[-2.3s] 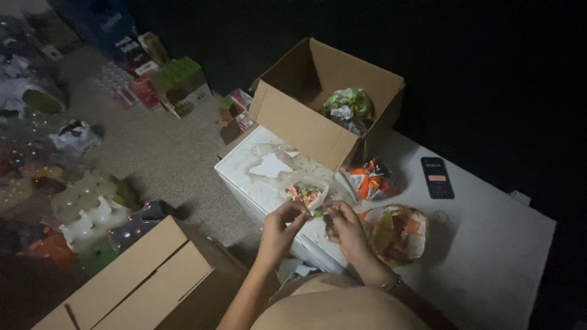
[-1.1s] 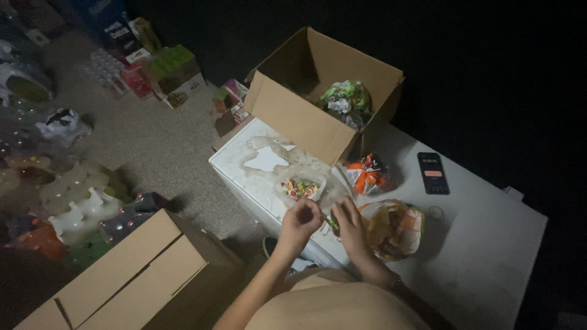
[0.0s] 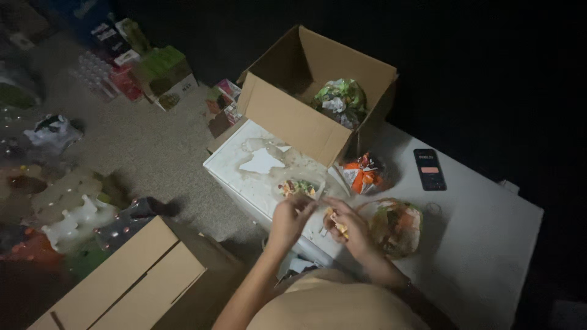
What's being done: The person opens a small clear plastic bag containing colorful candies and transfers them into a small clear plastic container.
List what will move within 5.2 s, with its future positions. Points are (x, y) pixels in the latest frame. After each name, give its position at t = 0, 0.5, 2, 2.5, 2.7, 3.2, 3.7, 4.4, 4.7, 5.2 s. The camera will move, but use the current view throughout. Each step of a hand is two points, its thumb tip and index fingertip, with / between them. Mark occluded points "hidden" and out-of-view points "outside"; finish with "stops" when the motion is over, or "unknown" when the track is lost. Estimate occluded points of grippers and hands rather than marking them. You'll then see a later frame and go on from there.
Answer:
orange and yellow candy bag: (393, 228) (393, 228) (393, 228) (393, 228) (393, 228) (393, 228) (386, 222) (379, 225) (382, 227) (389, 221)
yellow wrapped candy: (343, 230) (335, 223) (331, 230) (327, 214) (328, 217) (285, 186) hidden hidden hidden hidden
left hand: (318, 204)/(316, 203) (317, 212)/(313, 210) (297, 192)/(291, 180) (323, 222)/(321, 216) (322, 222)/(321, 217) (291, 193)/(286, 181) (306, 218)/(313, 215) (312, 228)/(318, 225) (311, 230)/(317, 228) (307, 231)/(313, 229)
right hand: (333, 216)/(325, 201) (322, 222)/(319, 205) (330, 221)/(323, 205) (332, 209)/(327, 198) (336, 211)/(333, 213) (385, 203)/(380, 198) (378, 236)/(383, 228) (365, 230)/(380, 213) (377, 228)/(381, 212) (392, 211)/(389, 204)

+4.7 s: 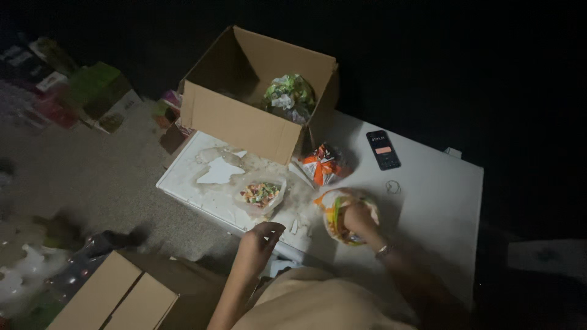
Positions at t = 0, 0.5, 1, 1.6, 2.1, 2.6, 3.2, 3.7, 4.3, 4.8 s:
orange and yellow candy bag: (347, 215) (351, 208) (351, 210) (359, 208) stops
handful of red and green candies: hidden (366, 219) (391, 222) (342, 231) (344, 222) (337, 216) (348, 210) (337, 215) (330, 208) (317, 244)
left hand: (277, 232)/(283, 229) (274, 234)/(279, 231) (281, 235)/(286, 232) (328, 221)/(326, 209) (262, 202)/(248, 182) (326, 241)/(319, 228) (276, 213)/(270, 207) (310, 237)/(311, 226) (325, 246)/(327, 241) (260, 245)/(261, 246)
right hand: (344, 216)/(345, 200) (354, 198)/(350, 191) (370, 200)/(369, 210) (322, 192)/(321, 197) (332, 195)/(335, 203) (322, 186)/(320, 188) (338, 185)/(336, 185) (324, 187)/(324, 188) (321, 192)/(323, 198) (314, 246)/(325, 250)

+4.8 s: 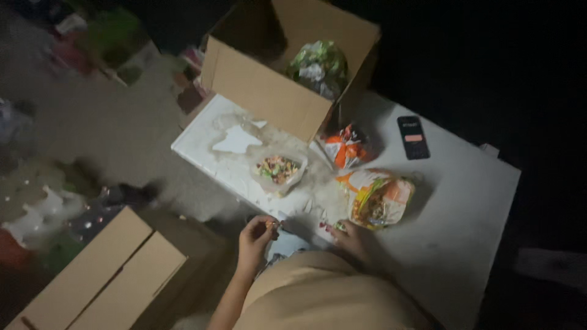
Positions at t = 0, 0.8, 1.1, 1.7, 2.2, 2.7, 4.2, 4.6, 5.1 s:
handful of red and green candies: (332, 227) (337, 221) (333, 217) (322, 232) (333, 214) (320, 202) (325, 218) (319, 212) (316, 218)
left hand: (275, 223)/(276, 224) (265, 206)/(269, 205) (258, 180)/(245, 159) (285, 196)/(283, 190) (305, 213)/(304, 206) (331, 241)/(329, 243) (320, 226)/(321, 219) (284, 169)/(282, 159) (309, 210)/(311, 206)
right hand: (329, 230)/(339, 235) (337, 225)/(338, 217) (331, 216)/(331, 223) (312, 214)/(315, 225) (325, 194)/(327, 204) (315, 197)/(314, 200) (326, 198)/(318, 205) (318, 201)/(310, 207) (314, 202)/(310, 214)

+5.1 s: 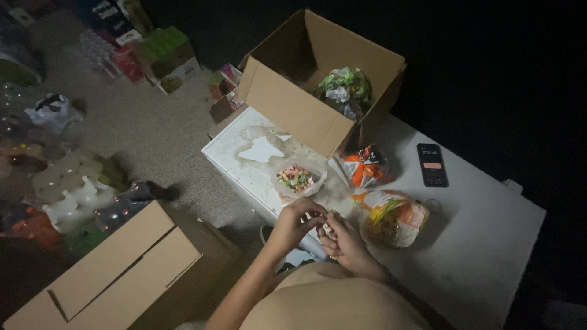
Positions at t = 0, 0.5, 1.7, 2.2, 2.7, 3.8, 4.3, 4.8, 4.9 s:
handful of red and green candies: (329, 229) (330, 230) (326, 240) (328, 241) (319, 231) (330, 213) hidden hidden hidden
left hand: (324, 218)/(326, 214) (322, 219)/(322, 221) (324, 233)/(328, 229) (314, 212)/(320, 203) (314, 222)/(314, 220) (328, 206)/(333, 199) unknown
right hand: (329, 213)/(324, 225) (331, 213)/(325, 223) (319, 247)/(319, 246) (324, 237)/(322, 233) (316, 236)/(310, 231) (327, 210)/(318, 201) (338, 174)/(329, 176) (332, 201)/(338, 191) (336, 194)/(328, 191)

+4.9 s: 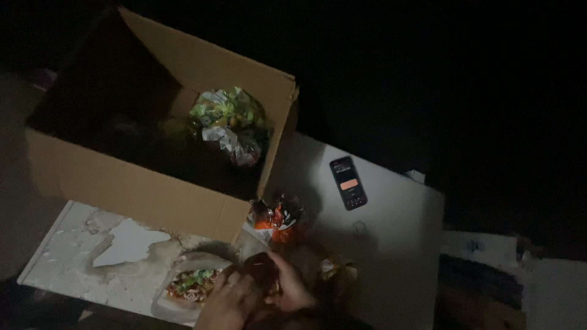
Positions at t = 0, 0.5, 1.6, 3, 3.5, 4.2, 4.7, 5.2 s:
orange and yellow candy bag: (328, 278) (328, 278) (328, 278) (321, 264) (323, 284) outside stops
handful of yellow and pink candies: hidden hidden hidden hidden (340, 289) outside outside outside
left hand: (262, 306)/(259, 290) outside outside outside outside outside outside (193, 312)/(181, 298)
right hand: (265, 261)/(253, 260) (258, 305)/(247, 320) outside (309, 275)/(309, 268) (331, 272)/(328, 268) outside outside outside

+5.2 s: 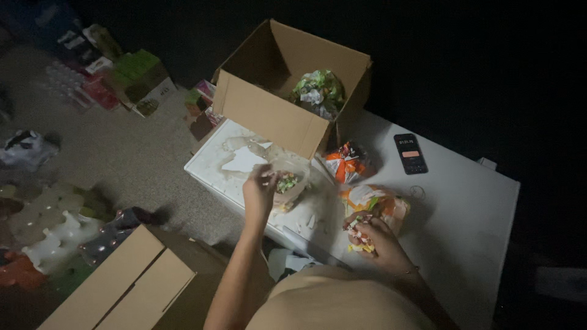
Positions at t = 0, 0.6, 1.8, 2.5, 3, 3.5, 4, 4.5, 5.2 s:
handful of yellow and pink candies: (360, 235) (350, 247) (345, 253) (357, 240) (350, 241) (347, 246) (348, 244) stops
left hand: (279, 173)/(272, 167) (320, 198)/(320, 183) (338, 239)/(343, 231) (309, 216)/(310, 220) (329, 235)/(328, 227) (332, 236)/(332, 235) (280, 194)/(278, 187) (333, 245)/(332, 242) (295, 212)/(295, 202)
right hand: (357, 230)/(345, 230) (345, 237)/(339, 239) (348, 258)/(336, 245) (355, 223)/(351, 225) (354, 241)/(346, 221) (356, 254)/(336, 227) (343, 224)/(338, 227) (343, 217)/(339, 219) (341, 225)/(338, 228)

